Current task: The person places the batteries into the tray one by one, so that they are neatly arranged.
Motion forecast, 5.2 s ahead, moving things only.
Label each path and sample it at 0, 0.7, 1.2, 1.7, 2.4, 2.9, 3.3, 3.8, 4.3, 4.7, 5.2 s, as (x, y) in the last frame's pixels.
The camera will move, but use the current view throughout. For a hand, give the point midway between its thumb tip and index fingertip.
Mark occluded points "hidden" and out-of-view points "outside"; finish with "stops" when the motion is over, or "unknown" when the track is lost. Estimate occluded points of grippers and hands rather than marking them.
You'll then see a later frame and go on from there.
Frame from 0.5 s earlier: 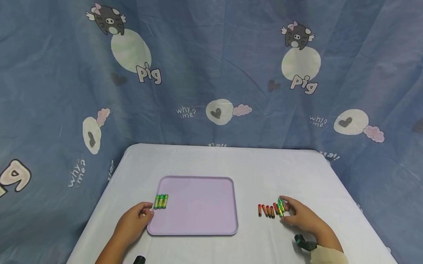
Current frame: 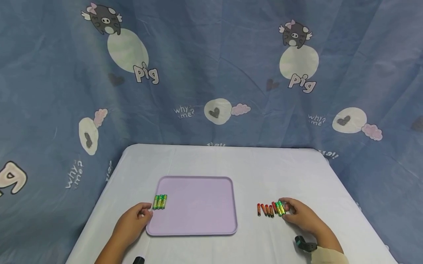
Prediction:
green and gold battery: (282, 208) (283, 207) (282, 206) (278, 199) (258, 189) (238, 187) (224, 187) (209, 191) (197, 193) (187, 196) (176, 197)
right hand: (273, 207) (275, 207) (275, 205) (270, 198) (250, 190) (230, 188) (217, 188) (202, 193) (190, 195) (180, 197) (171, 199)

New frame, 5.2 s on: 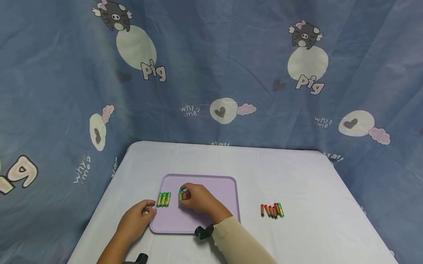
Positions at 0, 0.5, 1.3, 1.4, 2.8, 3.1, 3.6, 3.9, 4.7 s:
green and gold battery: (180, 196) (176, 197) (172, 199) stops
right hand: (175, 197) (169, 198) (166, 199) (165, 200) (192, 190) (211, 189) (238, 188) (256, 188) (266, 204)

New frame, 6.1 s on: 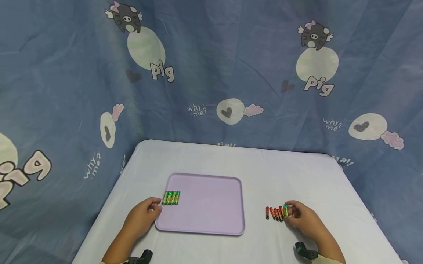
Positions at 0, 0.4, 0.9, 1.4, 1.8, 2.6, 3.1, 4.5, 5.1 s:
green and gold battery: (286, 211) (284, 204) (269, 195) (252, 192) (239, 190) (217, 190) (202, 192) (180, 197) (180, 197)
right hand: (278, 211) (275, 204) (260, 194) (244, 191) (232, 191) (210, 191) (195, 193) (173, 199) (172, 199)

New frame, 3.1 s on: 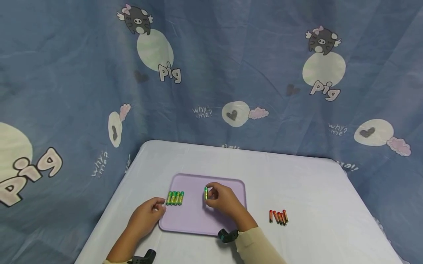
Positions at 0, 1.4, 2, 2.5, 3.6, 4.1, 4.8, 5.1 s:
green and gold battery: (206, 193) (184, 198) stops
right hand: (199, 194) (178, 200) (176, 200) (177, 199) (209, 198) (240, 194) (271, 204) (271, 210)

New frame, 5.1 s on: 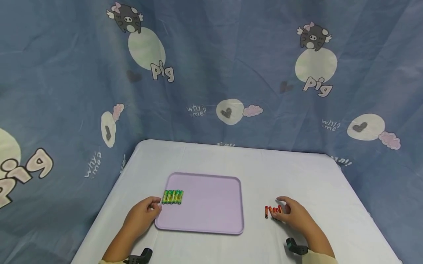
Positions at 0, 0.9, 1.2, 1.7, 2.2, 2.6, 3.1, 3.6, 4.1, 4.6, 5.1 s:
red and black battery: (280, 210) (281, 212) (281, 211) (271, 204) (251, 196) (240, 190) (226, 186) (212, 186) (201, 186) (188, 192) (183, 195)
right hand: (266, 206) (272, 213) (272, 212) (262, 205) (242, 196) (232, 191) (218, 187) (205, 187) (193, 188) (180, 193) (176, 197)

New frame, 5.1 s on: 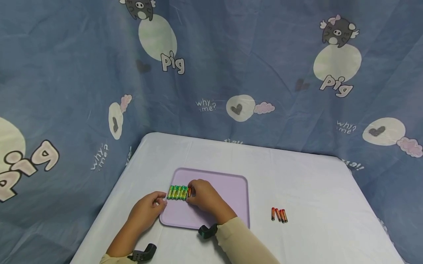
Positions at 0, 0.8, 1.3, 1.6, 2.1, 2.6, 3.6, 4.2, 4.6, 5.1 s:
red and black battery: (285, 216) (285, 216) (285, 216) (285, 216) (285, 216) (285, 216) (287, 218) (288, 208) (271, 195) (245, 187)
right hand: (182, 193) (182, 195) (199, 196) (214, 196) (248, 202) (272, 208) (275, 217) (277, 207) (262, 193) (236, 186)

